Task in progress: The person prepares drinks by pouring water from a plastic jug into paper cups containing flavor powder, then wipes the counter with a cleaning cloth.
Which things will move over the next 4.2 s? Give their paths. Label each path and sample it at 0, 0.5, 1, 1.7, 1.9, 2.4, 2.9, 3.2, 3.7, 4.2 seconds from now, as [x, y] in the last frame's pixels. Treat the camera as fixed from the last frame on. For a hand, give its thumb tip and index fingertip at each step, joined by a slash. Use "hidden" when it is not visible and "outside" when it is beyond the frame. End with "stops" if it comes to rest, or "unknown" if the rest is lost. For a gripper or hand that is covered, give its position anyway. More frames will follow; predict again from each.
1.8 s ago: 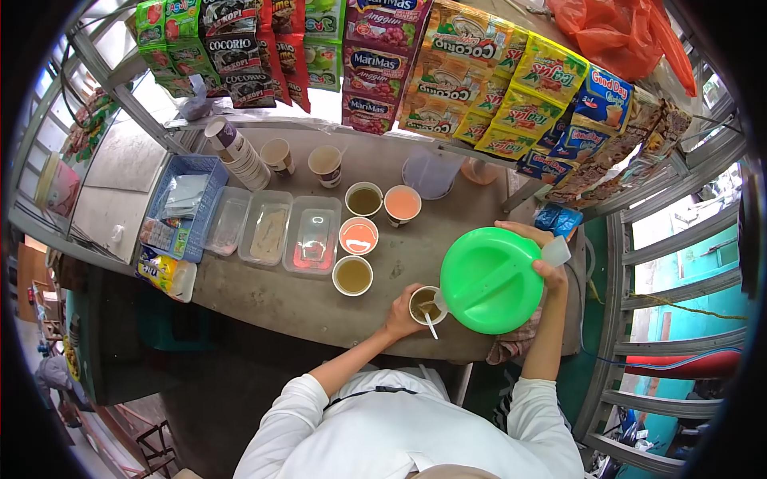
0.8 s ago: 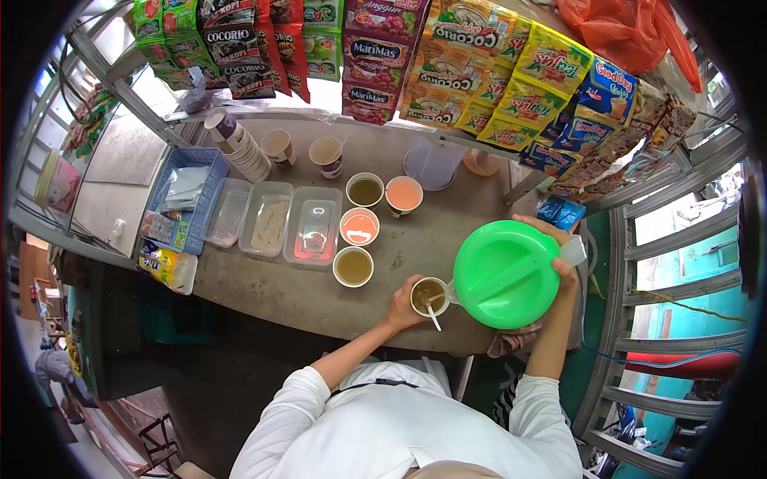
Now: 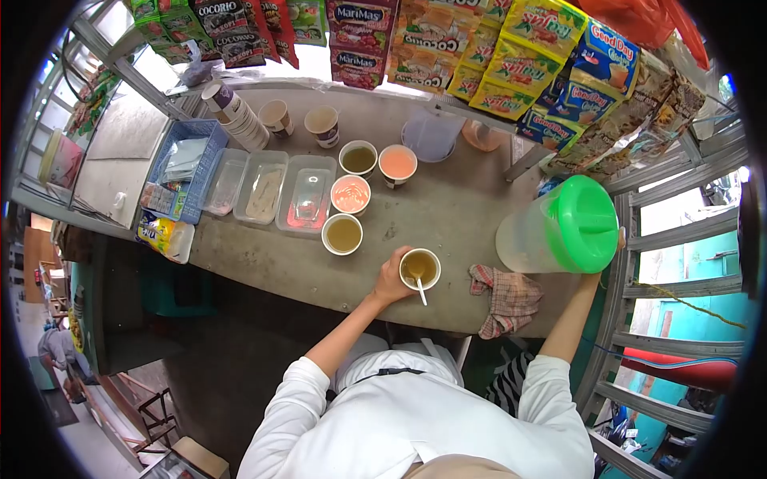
left hand: [428, 286]/[410, 248] [395, 304]/[372, 265] [374, 353]/[364, 351] [341, 327]/[337, 324] [345, 329]/[340, 328] [398, 300]/[386, 260] [409, 288]/[414, 250] stops
right hand: [621, 238]/[604, 208] [616, 261]/[601, 236] [495, 310]/[507, 304] [490, 301]/[502, 299] stops

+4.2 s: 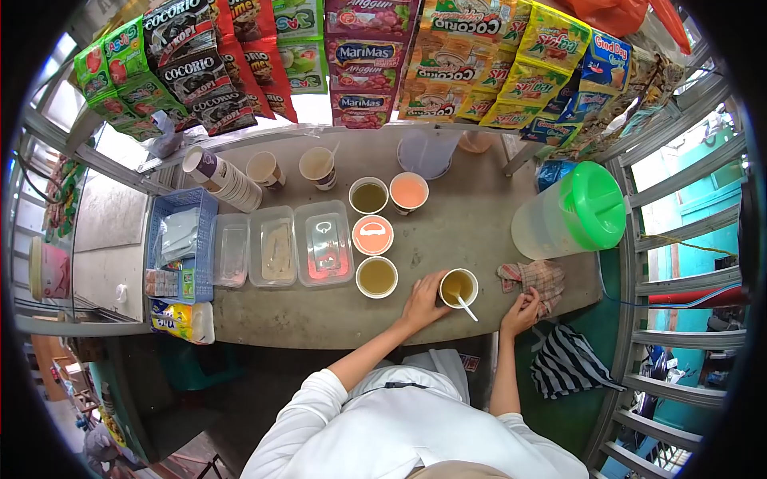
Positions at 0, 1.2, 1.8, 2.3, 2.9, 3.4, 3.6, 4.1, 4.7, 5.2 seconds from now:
paper cup of brownish drink: [458, 289] [458, 288] [452, 279] [421, 240] [416, 233] stops
left hand: [450, 306]/[447, 271] [449, 306]/[445, 272] [404, 329]/[397, 314] [405, 331]/[398, 315] [404, 331]/[398, 315] [405, 330]/[399, 315] [406, 330]/[399, 315] [399, 328]/[396, 320] [402, 331]/[400, 326] [400, 331]/[398, 326]
right hand: [523, 295]/[532, 289] [463, 316]/[485, 285] [435, 292]/[460, 266] [407, 257]/[429, 227] [402, 249]/[422, 221] [401, 250]/[424, 219] [420, 264]/[445, 232] [465, 313]/[476, 298] [465, 315]/[479, 296] [433, 275]/[462, 239]

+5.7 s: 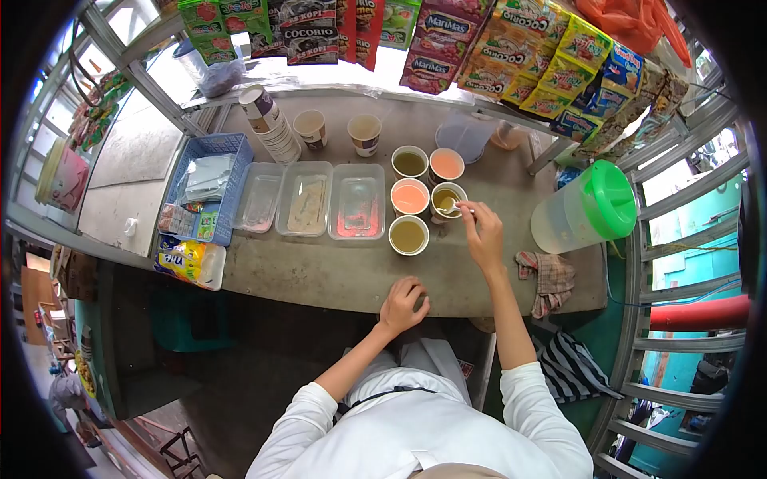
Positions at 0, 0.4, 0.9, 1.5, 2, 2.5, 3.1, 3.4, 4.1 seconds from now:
white plastic spoon: [457, 208] [470, 207] [474, 209] [473, 210] [473, 211] [474, 214] [560, 291] [576, 288] [574, 284]
left hand: [426, 299]/[423, 292] [415, 287]/[413, 280] [396, 246]/[381, 232] [371, 242]/[370, 235] [424, 261]/[388, 225] [420, 257]/[388, 223] [485, 300]/[491, 285] [542, 271]/[541, 257] [559, 275]/[562, 276]
right hand: [465, 209]/[461, 205] [484, 233]/[480, 221] [503, 231]/[494, 219] [507, 229]/[495, 218] [507, 234]/[495, 222] [508, 238]/[495, 226] [577, 320]/[570, 308] [593, 317]/[586, 304] [589, 310]/[580, 304]

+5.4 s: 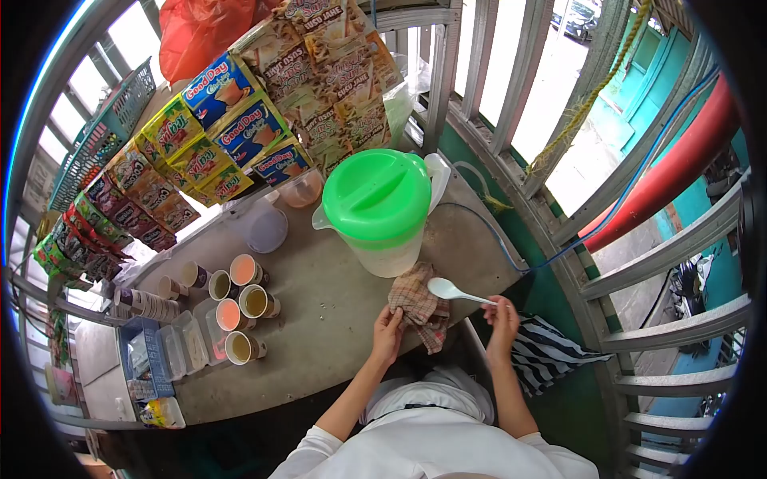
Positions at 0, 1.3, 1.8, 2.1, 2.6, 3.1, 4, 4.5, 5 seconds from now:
white plastic spoon: [461, 295] [316, 350] [230, 400] stops
checkered cleaning cloth: [419, 305] [401, 304] [386, 315] [359, 316] [339, 309] [332, 306] [348, 305] [378, 323] [311, 357]
left hand: [398, 309]/[403, 299] [335, 354]/[346, 355] [235, 395]/[241, 394] stops
right hand: [503, 298]/[489, 299] [403, 321]/[400, 297] [364, 332]/[373, 297] [346, 337]/[340, 302] [330, 333]/[314, 303] [321, 325]/[306, 298] [338, 328]/[325, 300] [368, 349]/[354, 321] [311, 380]/[290, 361]

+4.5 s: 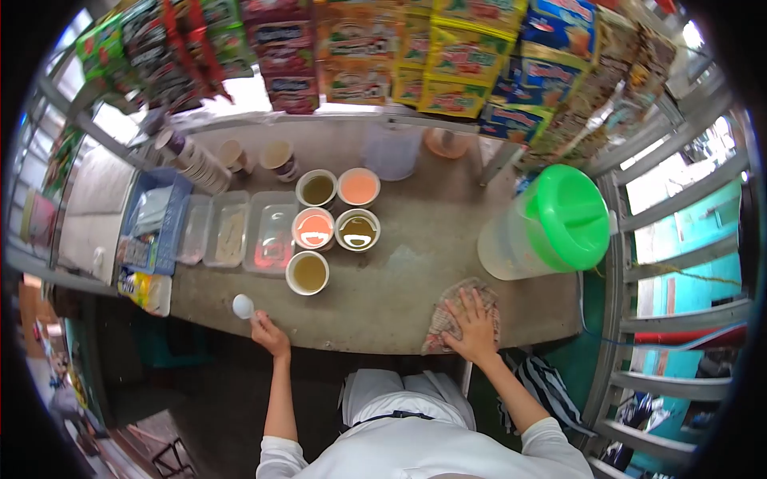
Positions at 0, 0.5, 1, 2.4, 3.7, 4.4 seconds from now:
white plastic spoon: [248, 311] [255, 314] [223, 355] [226, 336] [310, 321] [310, 318]
checkered cleaning cloth: [464, 315] [376, 318] [369, 314] [346, 343] [437, 268] [469, 318]
left hand: [259, 313]/[263, 314] [262, 316]/[268, 316] [229, 357]/[239, 360] [233, 340]/[242, 345] [320, 321]/[322, 322] [321, 320]/[322, 321]
right hand: [444, 335]/[448, 303] [367, 341]/[356, 312] [352, 317]/[361, 290] [328, 355]/[338, 325] [414, 277]/[426, 246] [448, 334]/[450, 307]

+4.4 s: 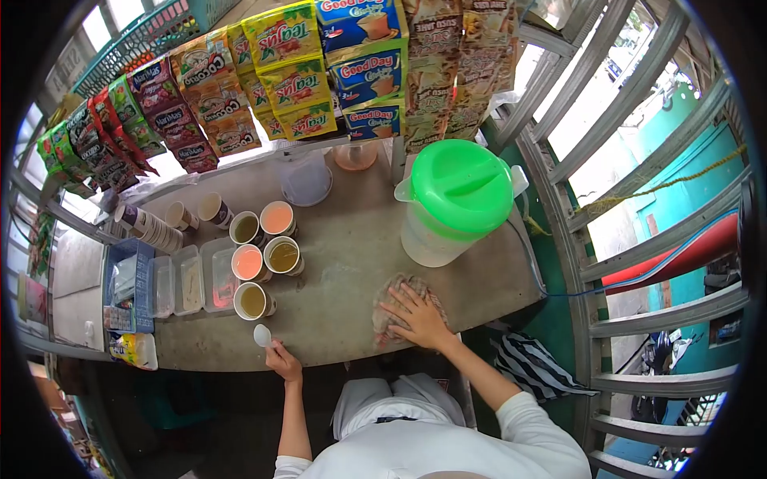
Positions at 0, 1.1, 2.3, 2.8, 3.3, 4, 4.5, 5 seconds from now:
white plastic spoon: [266, 341] [267, 341] [278, 343] [276, 342] [318, 321] [408, 331] [411, 319] [412, 321]
checkered cleaning cloth: [407, 310] [509, 300] [337, 273] [442, 311] [418, 323] [422, 317] [432, 310] [433, 314]
left hand: [275, 341]/[278, 342] [275, 342]/[278, 343] [280, 343]/[279, 344] [279, 343]/[280, 343] [315, 342]/[321, 338] [401, 337]/[399, 354] [399, 334]/[401, 350] [405, 338]/[403, 336]
right hand: [392, 330]/[385, 304] [536, 296]/[526, 282] [324, 289]/[318, 266] [436, 307]/[438, 291] [416, 319]/[423, 298] [421, 312]/[427, 298] [437, 294]/[442, 278] [433, 310]/[436, 301]

